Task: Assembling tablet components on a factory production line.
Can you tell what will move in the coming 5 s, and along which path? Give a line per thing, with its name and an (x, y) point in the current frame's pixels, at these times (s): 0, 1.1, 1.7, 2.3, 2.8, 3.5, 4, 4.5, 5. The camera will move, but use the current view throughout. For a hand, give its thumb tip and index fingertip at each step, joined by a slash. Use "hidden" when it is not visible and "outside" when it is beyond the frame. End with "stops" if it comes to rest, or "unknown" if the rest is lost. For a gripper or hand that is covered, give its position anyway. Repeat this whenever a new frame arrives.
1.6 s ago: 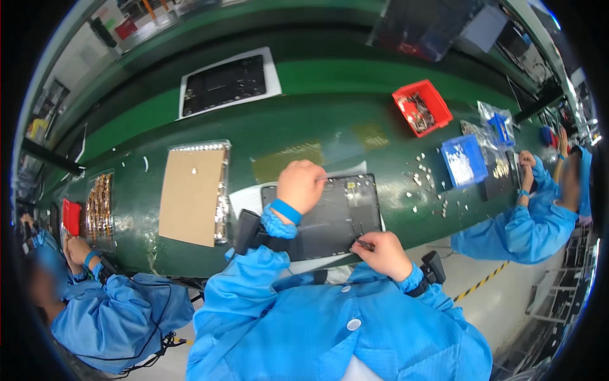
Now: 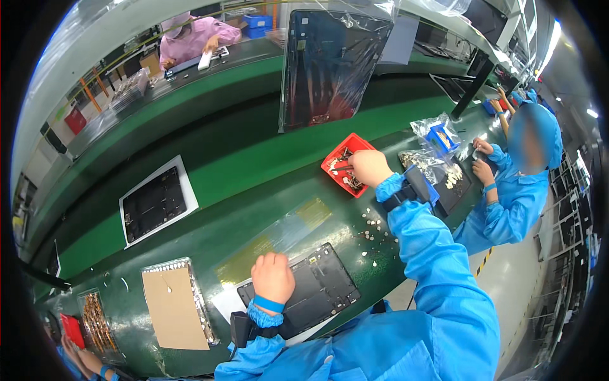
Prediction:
black tablet housing with white protective sheet: (304, 291) (304, 291) (294, 296) (302, 294) (292, 300) stops
black tweezers: (344, 168) (366, 227) (346, 268) (335, 236) (337, 226) (312, 245) stops
left hand: (284, 268)/(285, 263) (287, 267)/(285, 261) (321, 280)/(320, 275) (275, 277)/(267, 261) (276, 276)/(274, 272) (282, 282)/(283, 272) stops
right hand: (357, 168)/(355, 165) (346, 232)/(344, 230) (328, 277)/(328, 275) (331, 241)/(337, 240) (330, 236)/(337, 236) (293, 254)/(300, 248) stops

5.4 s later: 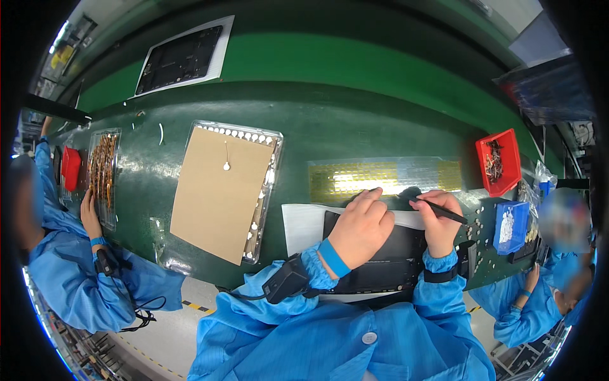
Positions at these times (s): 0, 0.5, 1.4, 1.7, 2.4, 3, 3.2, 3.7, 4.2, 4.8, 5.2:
black tablet housing with white protective sheet: (376, 252) (381, 251) (376, 251) (374, 250) (376, 252) (391, 255) (426, 250) (411, 66) (443, 46) stops
black tablet housing with white protective sheet: (539, 134) (539, 134) (539, 134) (539, 134) (539, 134) (539, 134) (539, 134) (539, 134) (539, 134) (539, 134) (533, 110)
black tweezers: (440, 210) (457, 239) (437, 229) (437, 230) (433, 230) (449, 255) (474, 264) (456, 251) (463, 262) (475, 279) (469, 275)
left hand: (383, 227)/(391, 216) (371, 212)/(385, 201) (379, 227)/(398, 216) (378, 230)/(401, 218) (376, 220)/(390, 206) (363, 212)/(368, 208) (368, 196)/(376, 191) (298, 5)/outside (347, 18)/(354, 14) (473, 83)/(474, 84) (463, 56)/(463, 45)
right hand: (417, 205)/(426, 203) (442, 234)/(450, 233) (420, 221)/(427, 222) (418, 222)/(426, 221) (414, 221)/(422, 223) (435, 239)/(435, 241) (469, 254)/(467, 252) (456, 246)/(461, 240) (462, 245)/(469, 245) (471, 258)/(478, 256) (465, 253)/(471, 251)

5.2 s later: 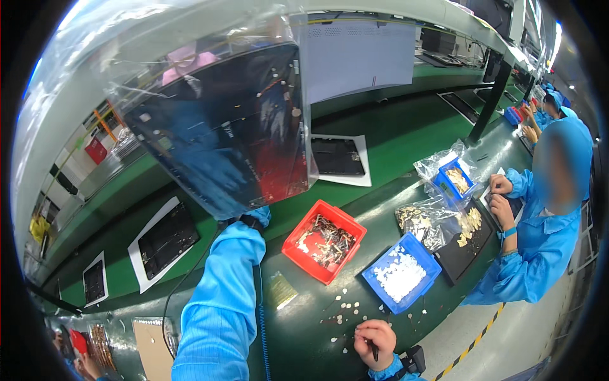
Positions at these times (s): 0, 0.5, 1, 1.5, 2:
black tablet housing with white protective sheet: (328, 156) (190, 205) hidden outside (263, 376)
black tweezers: (374, 351) (373, 334) (379, 320) (377, 340) (326, 368)
left hand: (273, 162)/(267, 153) (174, 188)/(173, 187) (95, 334)/(91, 315) (292, 331)/(285, 322) (274, 327)/(274, 325)
right hand: (356, 335)/(359, 332) (358, 323)/(360, 321) (368, 311)/(370, 311) (353, 334)/(354, 331) (316, 375)/(318, 372)

